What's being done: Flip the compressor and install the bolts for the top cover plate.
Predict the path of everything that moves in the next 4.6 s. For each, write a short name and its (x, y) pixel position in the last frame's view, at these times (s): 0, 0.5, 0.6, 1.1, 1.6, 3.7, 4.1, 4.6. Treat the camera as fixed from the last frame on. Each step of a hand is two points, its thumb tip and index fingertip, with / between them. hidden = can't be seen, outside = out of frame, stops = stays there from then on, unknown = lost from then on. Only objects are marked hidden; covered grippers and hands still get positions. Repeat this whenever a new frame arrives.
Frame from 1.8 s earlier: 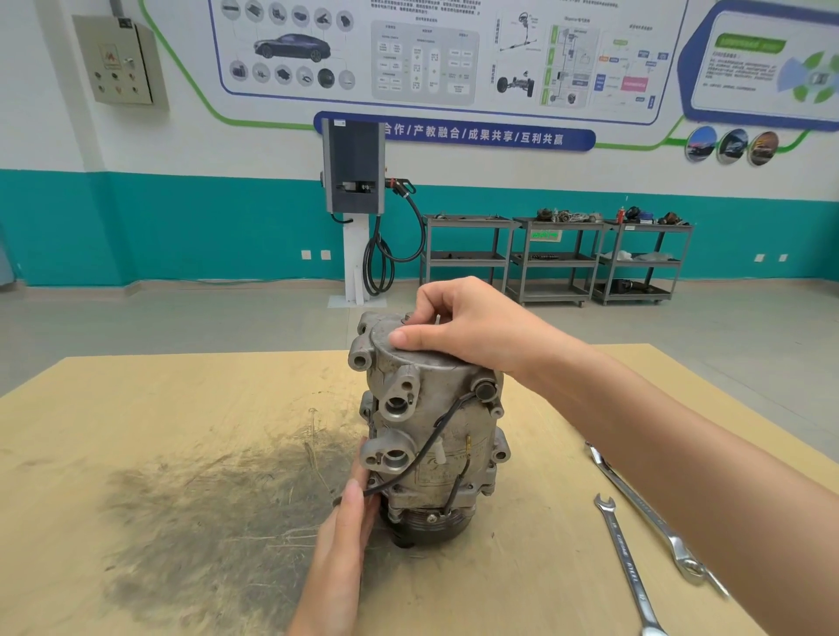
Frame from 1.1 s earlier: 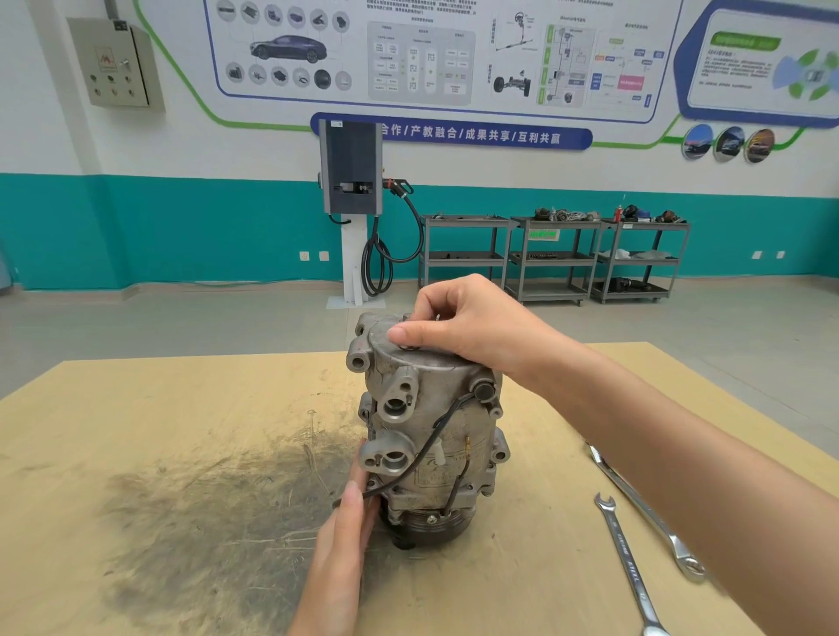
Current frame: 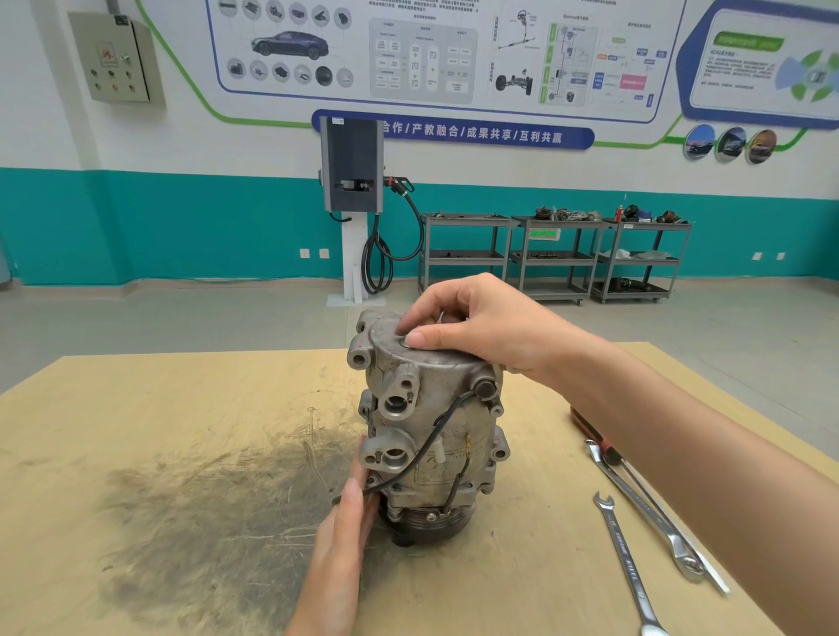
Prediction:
right hand: (395, 338)/(398, 334) (396, 336)/(409, 334) (396, 336)/(404, 333) (391, 333)/(411, 336) (548, 319)/(551, 324) unknown

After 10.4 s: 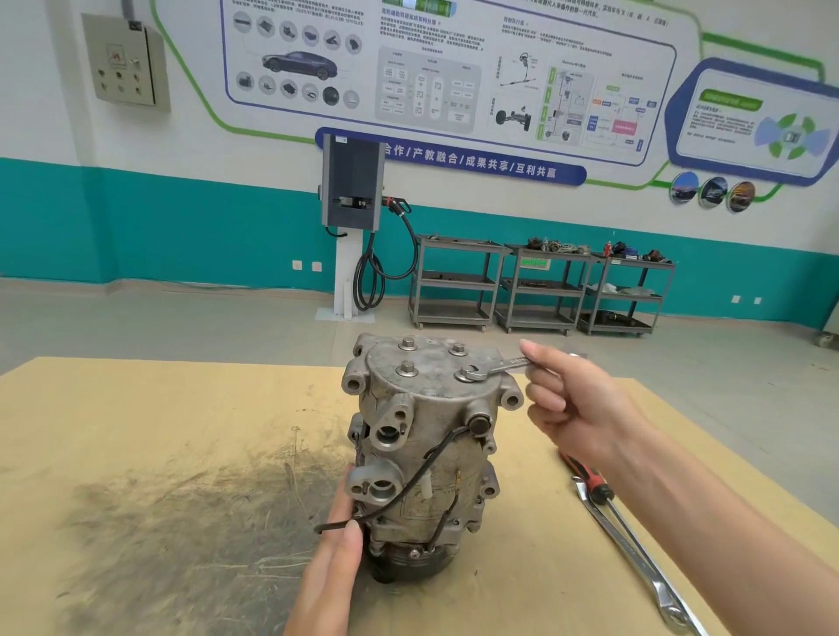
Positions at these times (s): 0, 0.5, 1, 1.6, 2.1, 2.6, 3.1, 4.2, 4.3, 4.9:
silver open-end wrench: (520, 363) (545, 411) hidden hidden hidden (561, 397) (599, 335) (552, 341) (551, 343) (471, 288)
right hand: (520, 341)/(544, 360) (496, 385)/(524, 413) unknown

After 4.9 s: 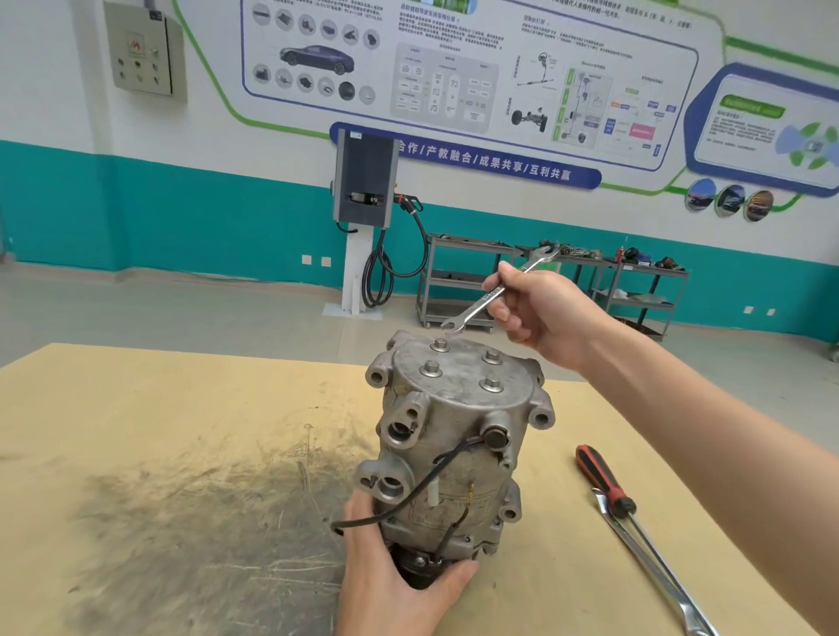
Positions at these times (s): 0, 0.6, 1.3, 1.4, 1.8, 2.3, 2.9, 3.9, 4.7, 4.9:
silver open-end wrench: (498, 290) (467, 311) (497, 335) (503, 328) (507, 332) (522, 314) (511, 315) (528, 375) (545, 351) (540, 352)
left hand: (474, 576)/(398, 483) (470, 576)/(388, 483) (480, 586)/(390, 466) (483, 585)/(388, 464) (482, 584)/(392, 461) (471, 576)/(381, 475) (449, 542)/(361, 476) (487, 579)/(389, 466) (482, 583)/(389, 462) (476, 583)/(388, 468)
right hand: (498, 267)/(487, 288) (461, 294)/(459, 308) (488, 324)/(480, 329) (493, 316)/(486, 322) (502, 314)/(485, 329) (521, 300)/(501, 313) (506, 295)/(490, 319) (529, 371)/(495, 364) (535, 327)/(504, 356) (528, 342)/(498, 346)

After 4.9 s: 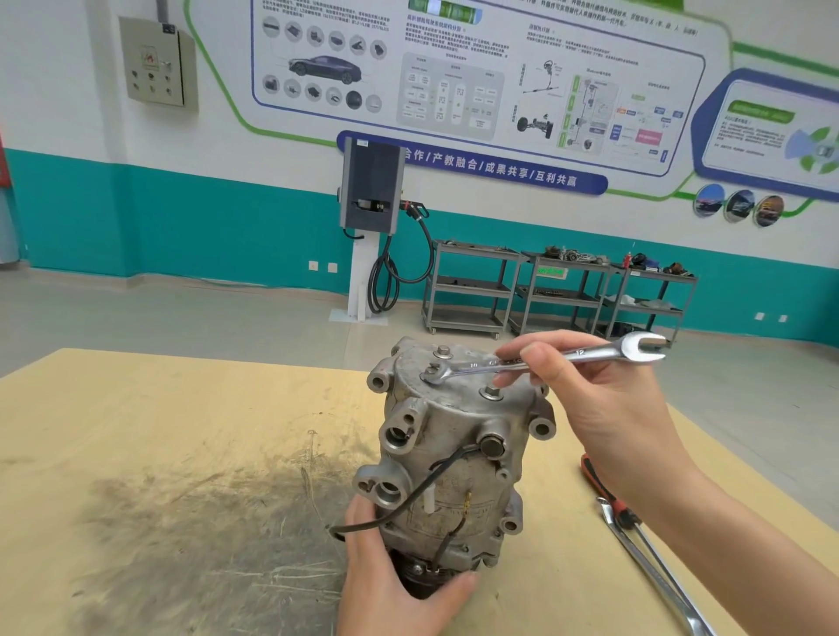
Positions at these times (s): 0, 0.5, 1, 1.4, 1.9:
silver open-end wrench: (540, 361) (514, 350) (527, 352) (585, 295) (582, 576)
right hand: (528, 351)/(499, 355) (520, 318)/(491, 352) (524, 341)/(508, 354) (600, 271)/(575, 292) (582, 583)/(565, 567)

